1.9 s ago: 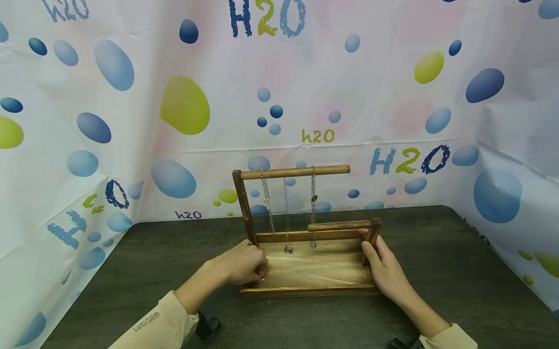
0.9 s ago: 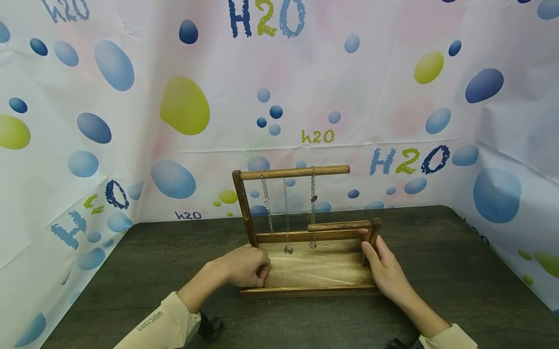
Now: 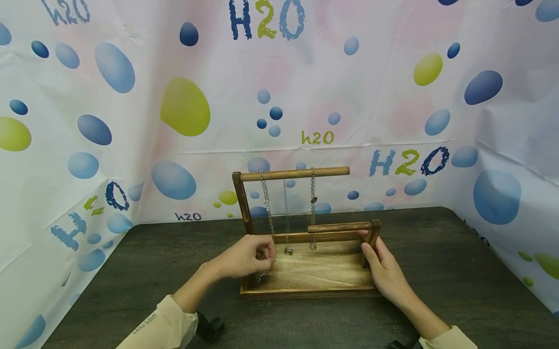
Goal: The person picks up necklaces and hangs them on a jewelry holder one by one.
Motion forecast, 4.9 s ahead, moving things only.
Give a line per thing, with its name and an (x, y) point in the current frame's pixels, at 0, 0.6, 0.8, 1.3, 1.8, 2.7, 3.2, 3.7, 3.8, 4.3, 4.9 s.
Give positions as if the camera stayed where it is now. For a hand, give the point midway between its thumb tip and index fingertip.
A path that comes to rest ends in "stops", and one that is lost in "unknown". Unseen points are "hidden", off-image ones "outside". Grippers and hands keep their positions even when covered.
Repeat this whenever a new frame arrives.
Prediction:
thin silver necklace with curved pendant: (261, 275) (266, 269) (268, 268) (273, 261) (277, 252) (275, 234) (279, 222) (289, 215) (291, 214) (303, 211) (314, 208)
left hand: (273, 262) (274, 246) (276, 243) (280, 232) (281, 221) (282, 200) (290, 187) (301, 180) (304, 178) (316, 175) (326, 174)

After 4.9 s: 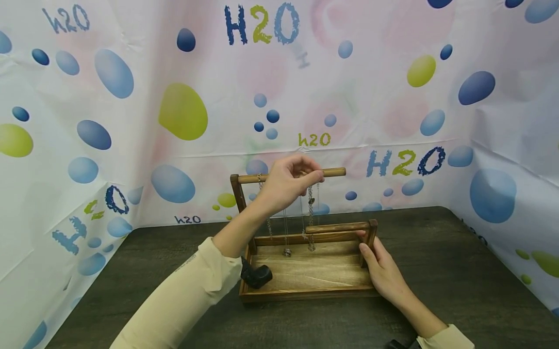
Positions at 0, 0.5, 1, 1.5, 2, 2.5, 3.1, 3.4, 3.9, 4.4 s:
thin silver necklace with curved pendant: (310, 208) (317, 208) (323, 207) (334, 204) (344, 201) (340, 197) (335, 195) (335, 194) (334, 193) (331, 198)
left hand: (322, 175) (330, 175) (338, 174) (350, 172) (355, 167) (354, 160) (351, 156) (347, 156) (349, 157) (343, 157)

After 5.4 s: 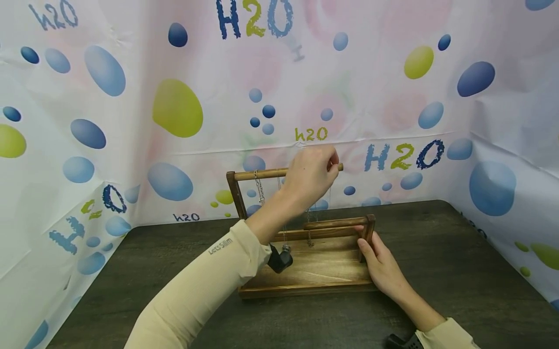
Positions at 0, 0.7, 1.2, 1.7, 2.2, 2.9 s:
left hand: (337, 165) (335, 175) (335, 184) (338, 195) (338, 203) (329, 210)

